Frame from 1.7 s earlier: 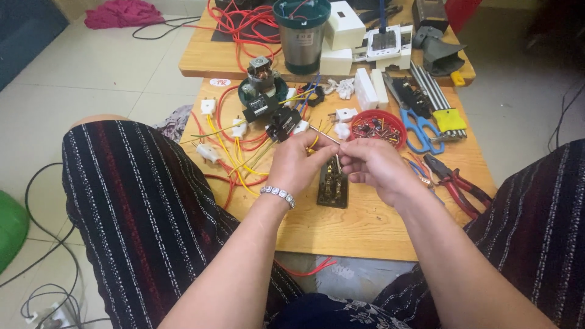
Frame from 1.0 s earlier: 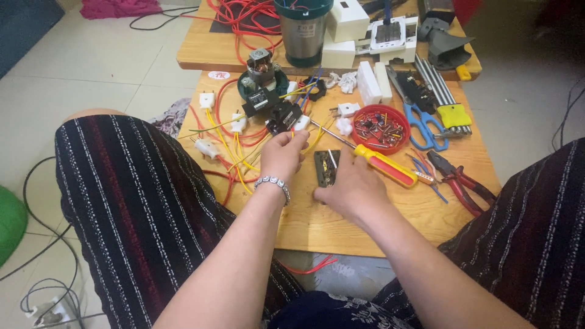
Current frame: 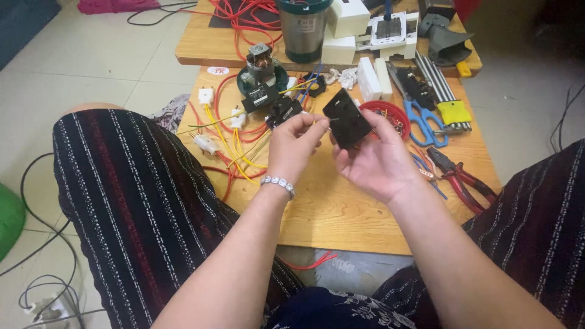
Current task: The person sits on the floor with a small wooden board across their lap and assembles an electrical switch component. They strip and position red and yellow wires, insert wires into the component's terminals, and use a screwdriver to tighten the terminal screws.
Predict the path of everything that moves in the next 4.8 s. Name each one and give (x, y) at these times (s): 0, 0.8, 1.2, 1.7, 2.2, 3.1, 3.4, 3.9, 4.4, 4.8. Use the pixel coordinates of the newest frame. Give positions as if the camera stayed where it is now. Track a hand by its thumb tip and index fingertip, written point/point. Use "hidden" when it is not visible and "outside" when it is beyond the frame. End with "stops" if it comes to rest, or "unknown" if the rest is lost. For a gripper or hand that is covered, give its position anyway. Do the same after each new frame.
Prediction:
black switch base with brass terminals: (346, 119) (335, 128) (332, 125) (333, 116) (335, 115) (329, 144) (324, 151) (325, 153) (321, 143) (318, 127)
yellow wire: (324, 122) (312, 129) (310, 129) (313, 163) (313, 168) (312, 176) (306, 184) (329, 152) (326, 147) (326, 146)
left hand: (325, 125)/(324, 121) (332, 131)/(331, 126) (330, 132)/(328, 127) (327, 128)/(327, 127) (326, 127)/(322, 132) (328, 146)/(325, 145) (324, 147)/(315, 157) (325, 151)/(317, 160) (325, 151)/(320, 158) (318, 141)/(312, 142)
right hand: (366, 109)/(347, 124) (351, 121)/(335, 133) (339, 132)/(336, 130) (324, 142)/(350, 113) (326, 141)/(354, 112) (335, 146)/(334, 139) (329, 153)/(328, 149) (343, 142)/(343, 141) (334, 145)/(334, 143) (331, 158)/(331, 156)

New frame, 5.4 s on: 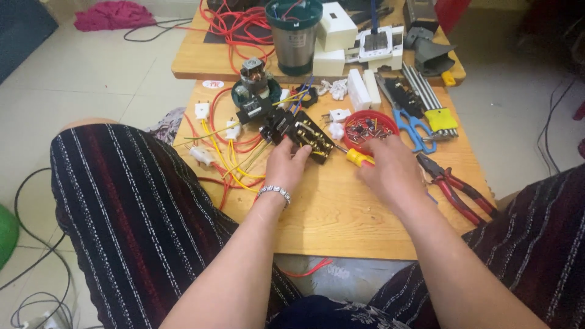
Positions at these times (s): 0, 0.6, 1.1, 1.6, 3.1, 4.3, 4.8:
large yellow and red screwdriver: (358, 158) (360, 174) (386, 226) (396, 229) (394, 224) stops
right hand: (362, 169)/(361, 150) (363, 189)/(368, 167) (377, 231)/(367, 232) (382, 228)/(371, 244) (380, 219)/(376, 247) (377, 230)/(370, 202) (384, 229)/(375, 199)

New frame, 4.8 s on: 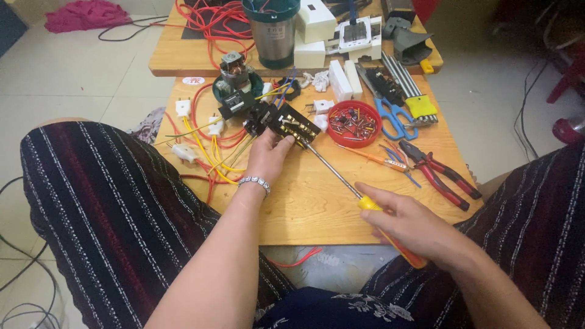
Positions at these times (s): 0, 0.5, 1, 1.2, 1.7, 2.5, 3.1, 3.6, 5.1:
large yellow and red screwdriver: (367, 205) (367, 205) (369, 204) (369, 203) (368, 200) (377, 195) (377, 197) (367, 193) (367, 193)
yellow wire: (292, 132) (291, 132) (290, 131) (291, 132) (293, 132) (293, 132) (299, 135) (311, 147) (308, 146)
left hand: (289, 141)/(291, 135) (293, 142)/(291, 135) (291, 141)/(289, 133) (291, 142)/(290, 134) (289, 141)/(289, 137) (294, 142)/(292, 138) (295, 132)/(289, 143) (305, 139)/(295, 140) (303, 141)/(295, 142)
right hand: (365, 214)/(356, 186) (359, 228)/(369, 202) (357, 229)/(359, 183) (364, 219)/(360, 199) (367, 210)/(358, 182) (381, 212)/(370, 182) (376, 209)/(383, 188) (331, 132)/(324, 128) (322, 140)/(322, 150)

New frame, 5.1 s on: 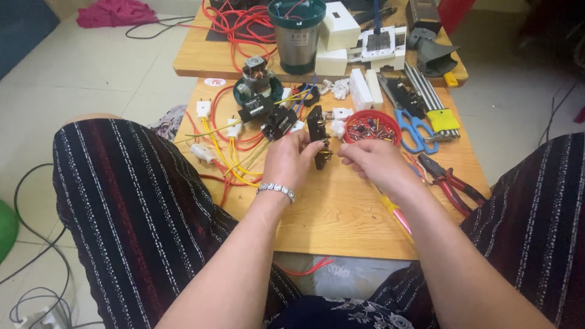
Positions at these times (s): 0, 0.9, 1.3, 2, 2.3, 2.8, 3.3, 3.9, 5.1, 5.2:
black switch base with brass terminals: (319, 137) (323, 139) (325, 140) (322, 137) (318, 136) (320, 133) (323, 132) (336, 129) (337, 133) (336, 134)
yellow wire: (326, 153) (333, 149) (333, 149) (332, 147) (327, 150) (331, 139) (324, 140) (316, 146) stops
left hand: (322, 147)/(313, 147) (323, 148)/(315, 145) (322, 148)/(316, 144) (321, 144)/(318, 148) (319, 142)/(313, 148) (324, 143)/(319, 147) (315, 135)/(314, 139) (310, 128)/(296, 121) (324, 143)/(324, 138) (323, 142)/(323, 137)
right hand: (341, 147)/(340, 158) (341, 154)/(342, 152) (340, 155)/(342, 151) (339, 149)/(338, 150) (335, 152)/(335, 152) (334, 150)/(336, 151) (344, 132)/(344, 136) (348, 130)/(346, 137) (348, 133)/(347, 142) (347, 133)/(347, 143)

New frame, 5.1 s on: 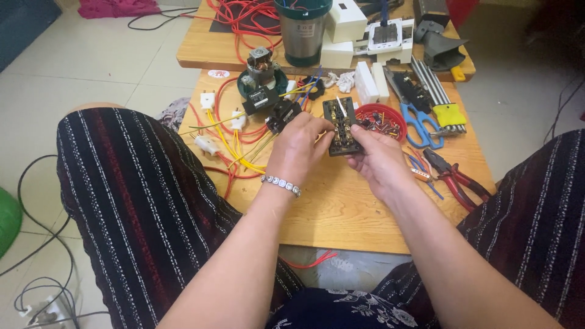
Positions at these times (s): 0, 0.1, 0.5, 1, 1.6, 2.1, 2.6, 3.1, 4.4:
black switch base with brass terminals: (343, 126) (342, 127) (337, 128) (333, 128) (331, 128) (300, 114) (317, 123) stops
small orange tester screwdriver: (420, 175) (420, 175) (420, 175) (420, 175) (420, 175) (398, 166) (385, 160) (359, 163) (349, 158)
left hand: (330, 136)/(330, 130) (329, 135)/(329, 130) (327, 128)/(325, 129) (321, 133)/(321, 137) (326, 137)/(318, 135) (299, 125)/(295, 116) (317, 138)/(315, 126) (313, 137)/(310, 126) (316, 140)/(315, 128)
right hand: (354, 126)/(354, 135) (354, 125)/(353, 136) (349, 128)/(347, 137) (345, 131)/(343, 135) (345, 131)/(340, 132) (375, 128)/(376, 128) (398, 170)/(394, 162) (366, 172)/(354, 160) (351, 165)/(347, 158)

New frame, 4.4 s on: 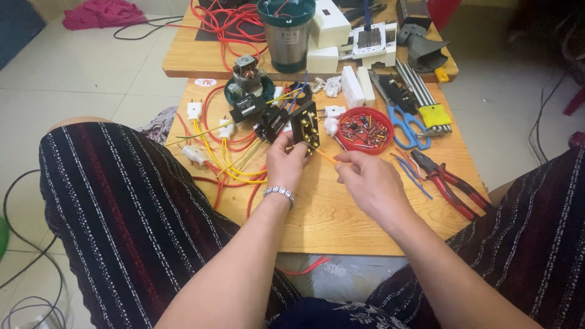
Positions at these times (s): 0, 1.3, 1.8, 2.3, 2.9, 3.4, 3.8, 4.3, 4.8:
black switch base with brass terminals: (305, 128) (313, 130) stops
small orange tester screwdriver: (337, 164) (342, 167) (342, 168) (342, 167) (340, 164) (342, 174) (340, 169) (348, 177) (340, 169)

